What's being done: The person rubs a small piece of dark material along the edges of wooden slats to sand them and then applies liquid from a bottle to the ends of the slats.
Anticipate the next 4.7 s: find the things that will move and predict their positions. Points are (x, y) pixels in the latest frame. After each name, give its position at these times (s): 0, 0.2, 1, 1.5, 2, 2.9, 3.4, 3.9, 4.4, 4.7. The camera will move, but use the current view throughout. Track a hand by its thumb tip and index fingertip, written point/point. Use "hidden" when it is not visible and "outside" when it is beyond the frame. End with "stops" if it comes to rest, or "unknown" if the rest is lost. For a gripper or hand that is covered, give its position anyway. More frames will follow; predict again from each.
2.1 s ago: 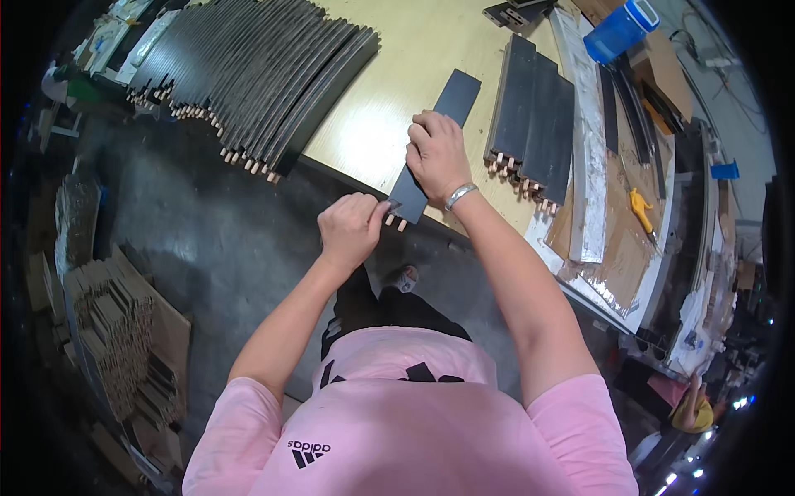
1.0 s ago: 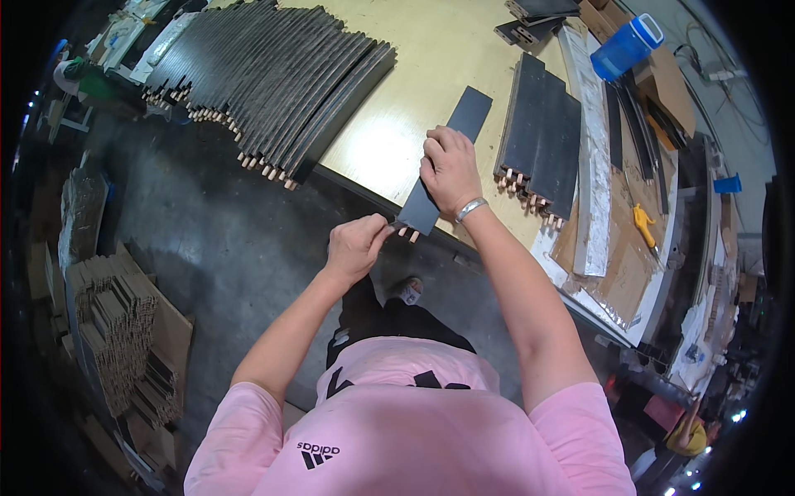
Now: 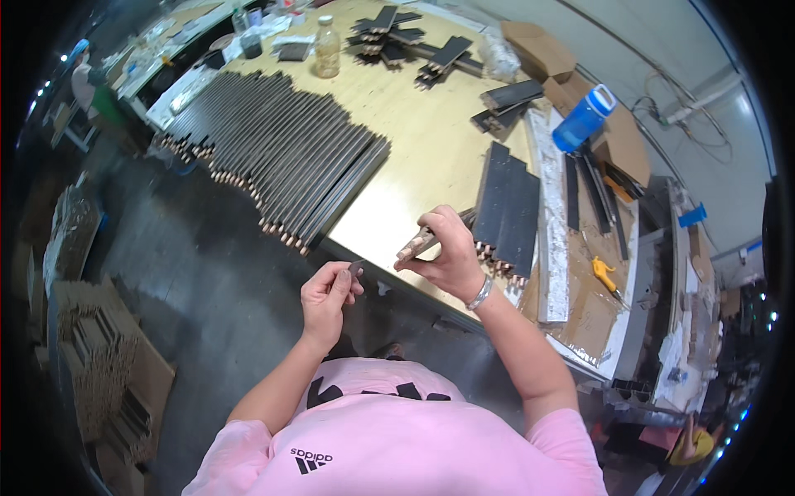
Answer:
dark wooden slat with dowels: (437, 233) (454, 246) (447, 272) (478, 326) (487, 338) (480, 336) (477, 336) (475, 339) (475, 342) (472, 347)
small dark metal blade: (354, 268) (383, 255) (394, 242) (454, 315) (464, 325) (462, 323) (458, 319) (455, 315) (457, 329) (461, 327)
left hand: (345, 270)/(356, 271) (372, 260)/(379, 252) (391, 244)/(400, 236) (452, 328)/(452, 308) (461, 343)/(468, 324) (459, 335)/(464, 318) (454, 328)/(455, 314) (453, 325)/(455, 310) (452, 337)/(457, 324) (456, 332)/(458, 317)
right hand: (399, 267)/(416, 230) (402, 261)/(453, 230) (437, 274)/(441, 247) (456, 328)/(464, 311) (470, 340)/(482, 316) (455, 333)/(468, 314) (461, 335)/(470, 317) (460, 339)/(472, 321) (460, 343)/(473, 321) (451, 343)/(457, 325)

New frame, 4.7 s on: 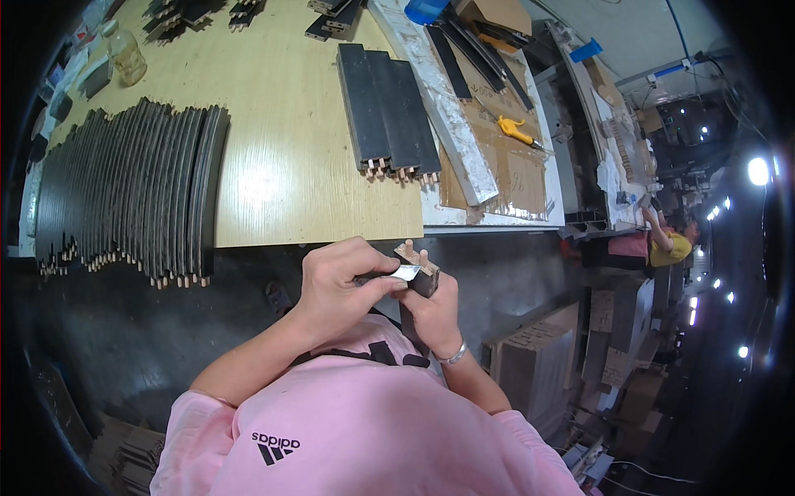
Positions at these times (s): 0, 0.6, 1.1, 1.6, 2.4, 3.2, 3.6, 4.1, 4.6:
dark wooden slat with dowels: (420, 279) (425, 285) (422, 287) (419, 285) (416, 282) (411, 232) (412, 234) (412, 267) (399, 264)
small dark metal blade: (399, 274) (404, 280) (401, 278) (396, 280) (390, 275) (333, 248) (334, 243) (324, 234) (333, 270)
left hand: (397, 283)/(390, 265) (402, 292)/(397, 276) (394, 288)/(390, 271) (394, 289)/(388, 275) (387, 287)/(382, 274) (335, 255)/(328, 246) (336, 250)/(331, 243) (354, 257)/(348, 238) (357, 287)/(355, 275)
right hand: (397, 286)/(393, 264) (397, 293)/(393, 280) (396, 295)/(394, 285) (393, 292)/(389, 277) (401, 285)/(399, 266) (419, 245)/(431, 218) (424, 251)/(431, 229) (433, 249)/(431, 219) (471, 217)/(461, 207)

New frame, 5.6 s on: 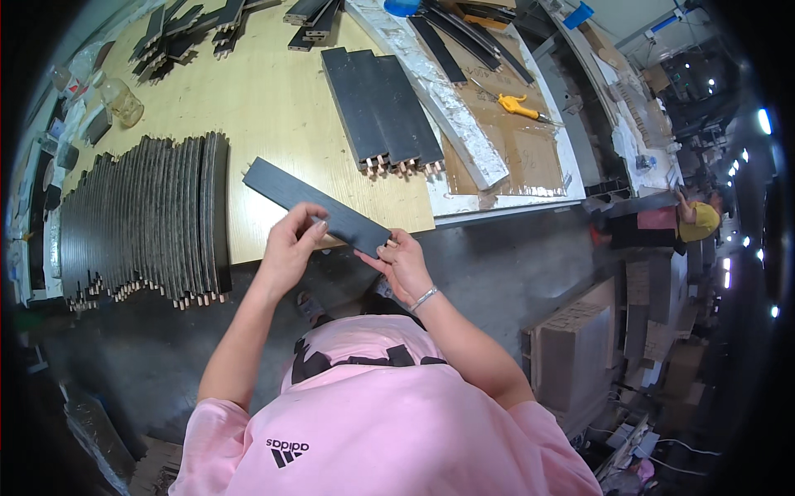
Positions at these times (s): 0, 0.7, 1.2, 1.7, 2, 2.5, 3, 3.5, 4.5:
dark wooden slat with dowels: (318, 207) (300, 206) (294, 200) (293, 201) (291, 201) (290, 202) (291, 202) (292, 201) (299, 195)
small dark metal blade: (318, 222) (363, 245) (355, 235) (352, 238) (350, 239) (350, 238) (350, 238) (347, 241) (322, 259)
left hand: (324, 227)/(329, 220) (360, 248)/(359, 240) (351, 240)/(348, 232) (350, 239)/(349, 232) (351, 241)/(344, 239) (350, 239)/(343, 243) (347, 242)/(343, 240) (342, 241)/(337, 239) (321, 260)/(316, 267)
right hand: (380, 246)/(376, 234) (322, 211)/(304, 184) (313, 207)/(292, 183) (310, 204)/(291, 184) stops

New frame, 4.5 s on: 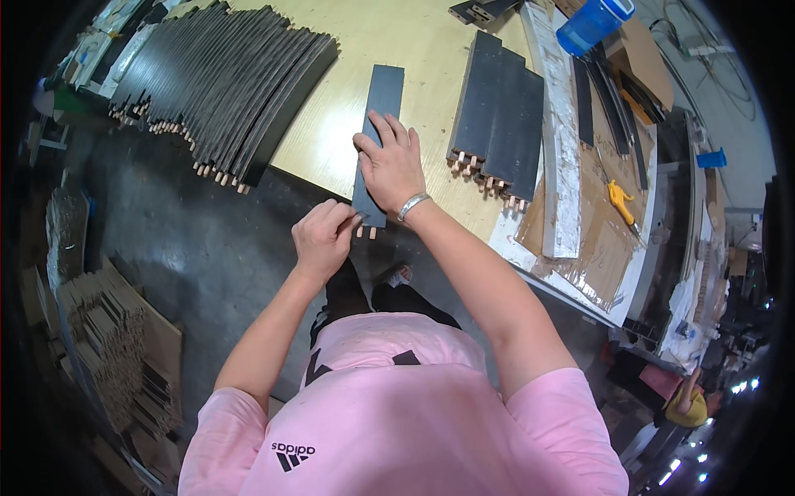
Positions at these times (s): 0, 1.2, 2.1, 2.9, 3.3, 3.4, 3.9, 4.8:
dark wooden slat with dowels: (378, 145) (394, 140) stops
small dark metal blade: (359, 217) (339, 198) (347, 205) (343, 203) (342, 201) (337, 187) (340, 201) (348, 223)
left hand: (357, 217)/(348, 220) (334, 199)/(328, 204) (338, 204)/(333, 207) (337, 202)/(331, 207) (334, 198)/(329, 203) (332, 190)/(327, 195) (334, 199)/(327, 203) (338, 219)/(332, 221)
right hand: (363, 157)/(357, 142) (369, 136)/(371, 126) stops

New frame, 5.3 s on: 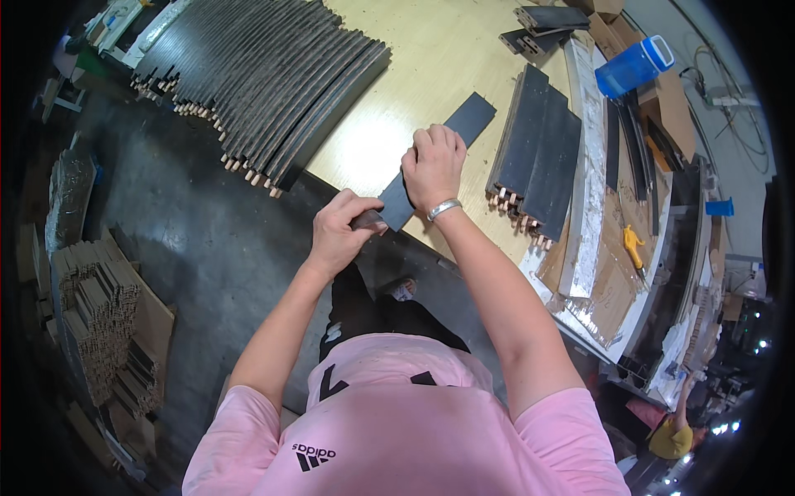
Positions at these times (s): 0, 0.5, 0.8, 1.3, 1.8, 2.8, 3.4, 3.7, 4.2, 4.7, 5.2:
dark wooden slat with dowels: (434, 161) (432, 167) (433, 167) (434, 168) (428, 161) (427, 161) (423, 157) (423, 156) (420, 155) (418, 183) (501, 222)
small dark metal blade: (368, 219) (370, 222) (377, 221) (376, 221) (385, 229) (380, 228) (389, 230) (381, 229) (350, 221) (332, 211) (466, 260)
left hand: (376, 224)/(372, 205) (364, 226)/(362, 224) (369, 222)/(366, 221) (371, 224)/(368, 221) (379, 233)/(375, 229) (374, 233)/(367, 232) (380, 238)/(372, 237) (374, 234)/(367, 234) (347, 225)/(355, 233) (317, 225)/(328, 213) (457, 284)/(446, 258)

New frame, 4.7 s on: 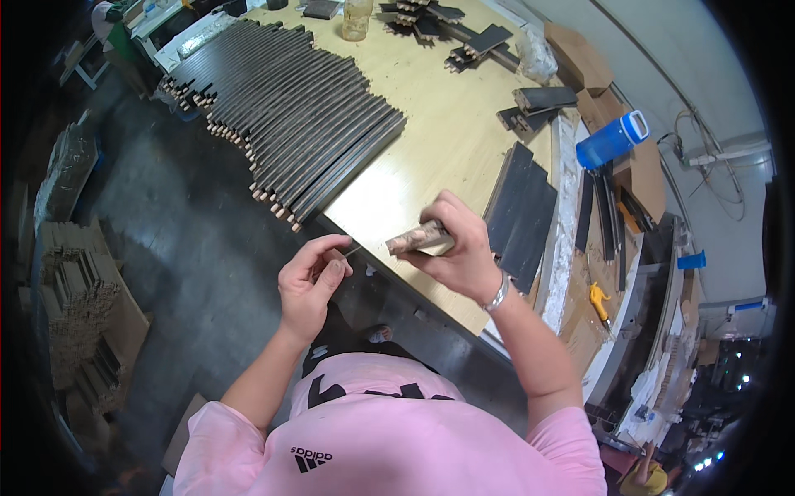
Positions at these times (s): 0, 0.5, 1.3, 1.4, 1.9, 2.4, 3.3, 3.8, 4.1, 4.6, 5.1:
dark wooden slat with dowels: (420, 238) (481, 271) (482, 288) (484, 298) (482, 311) (468, 344) (372, 258) (439, 189) (445, 193) stops
small dark metal blade: (352, 252) (452, 292) (471, 298) (471, 302) (470, 314) (451, 303) (257, 191) (292, 228) (356, 222) (379, 211) (369, 223)
left hand: (340, 261)/(346, 253) (449, 312)/(444, 291) (463, 309)/(459, 300) (463, 312)/(458, 303) (463, 313)/(461, 302) (445, 310)/(442, 296) (254, 182)/(252, 177) (287, 231)/(283, 220) (353, 230)/(352, 219) (377, 201)/(381, 194) (348, 34)/(322, 14)
right hand: (403, 256)/(423, 229) (454, 259)/(459, 236) (456, 289)/(466, 261) (457, 299)/(466, 270) (452, 305)/(460, 284) (465, 304)/(457, 294) (296, 245)/(311, 238) (385, 245)/(384, 235) (412, 256)/(410, 234) (400, 263)/(415, 224) (403, 273)/(410, 240)

